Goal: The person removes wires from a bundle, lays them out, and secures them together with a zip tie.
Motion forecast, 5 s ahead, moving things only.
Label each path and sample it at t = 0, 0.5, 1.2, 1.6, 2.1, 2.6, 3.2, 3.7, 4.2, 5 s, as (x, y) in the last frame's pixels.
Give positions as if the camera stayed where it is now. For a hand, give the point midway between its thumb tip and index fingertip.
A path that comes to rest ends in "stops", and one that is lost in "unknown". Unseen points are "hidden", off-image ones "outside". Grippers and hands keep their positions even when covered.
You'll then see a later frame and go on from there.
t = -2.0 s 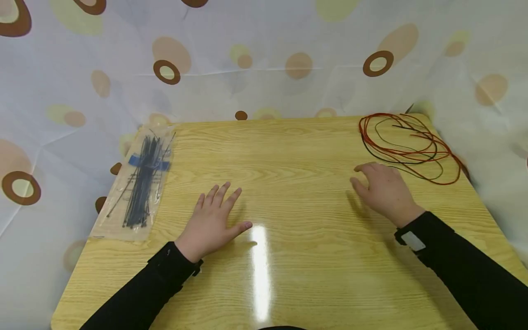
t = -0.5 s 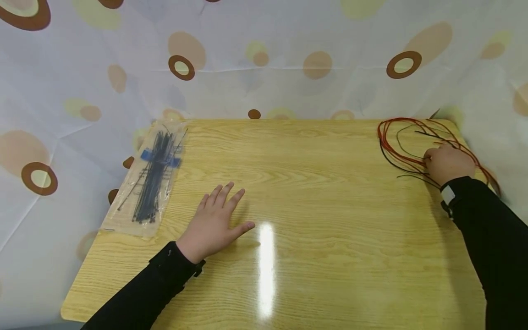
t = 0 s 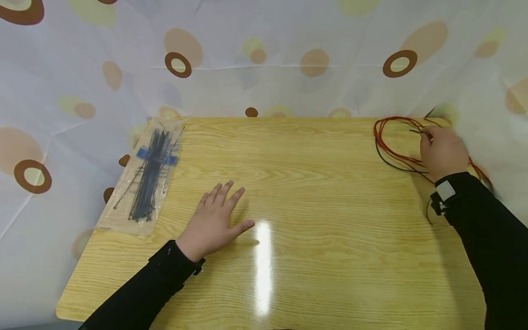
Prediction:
thin green wire: (431, 139) (427, 127) (343, 187) (314, 217) (298, 230) (301, 233) (310, 225) stops
right hand: (422, 135) (419, 126) (335, 191) (308, 221) (295, 238) (294, 242) (309, 226) (353, 199) (392, 172) (407, 171)

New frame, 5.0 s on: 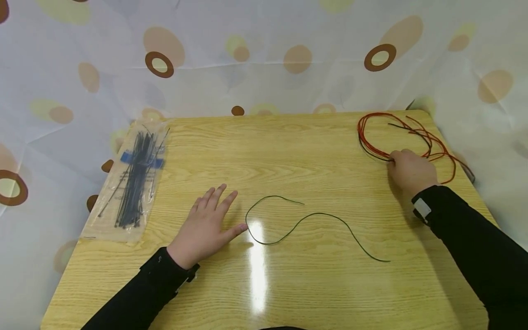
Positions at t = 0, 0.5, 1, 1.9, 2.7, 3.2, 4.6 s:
black wire: (403, 162) (415, 135) (408, 132) (354, 194) (326, 229) (310, 243) (315, 244)
right hand: (391, 163) (408, 132) (399, 126) (337, 186) (306, 220) (292, 233) (368, 165)

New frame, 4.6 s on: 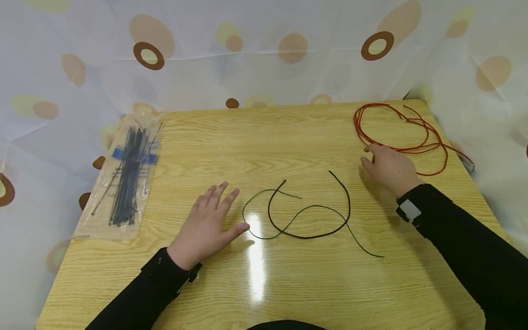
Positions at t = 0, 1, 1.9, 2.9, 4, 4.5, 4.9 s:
red wire: hidden (385, 143) (402, 124) (347, 177) (311, 212) (305, 220) (300, 225)
right hand: (365, 158) (375, 144) (394, 118) (336, 171) (301, 215) unknown

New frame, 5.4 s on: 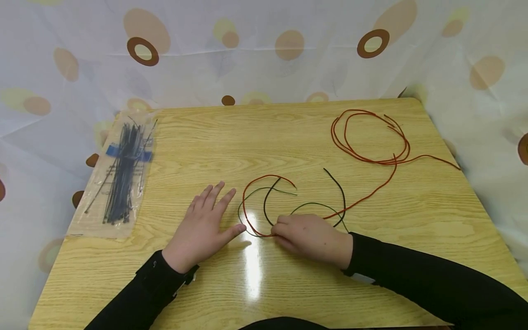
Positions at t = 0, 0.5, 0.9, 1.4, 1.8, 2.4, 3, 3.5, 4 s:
red wire: hidden hidden hidden (365, 159) (367, 154) (394, 117) (416, 97) (347, 147) (302, 203)
right hand: (280, 235) (312, 192) (361, 160) (365, 161) (365, 157) (393, 123) (409, 104) (348, 149) (309, 203)

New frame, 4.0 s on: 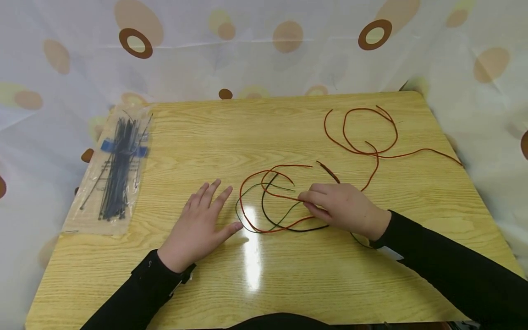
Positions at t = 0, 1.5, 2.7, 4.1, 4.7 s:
red wire: (299, 200) (289, 231) stops
red wire: (381, 157) (381, 157) (385, 159) (353, 142) (307, 193)
right hand: (306, 201) (314, 203) (387, 163) (353, 147) (312, 195)

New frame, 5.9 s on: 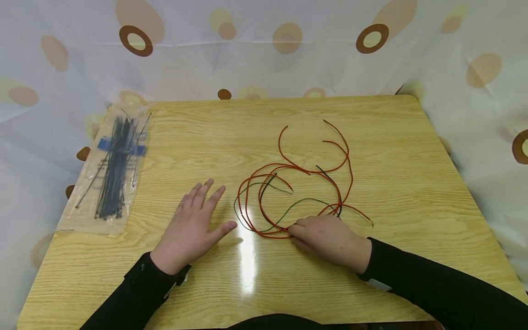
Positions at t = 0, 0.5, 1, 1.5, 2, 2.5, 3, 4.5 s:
red wire: (320, 171) (320, 171) (320, 171) (321, 172) (322, 166) (324, 157) (311, 152) (295, 227)
right hand: (298, 237) (297, 237) (333, 175) (334, 173) (334, 168) (330, 162) (316, 160) (304, 229)

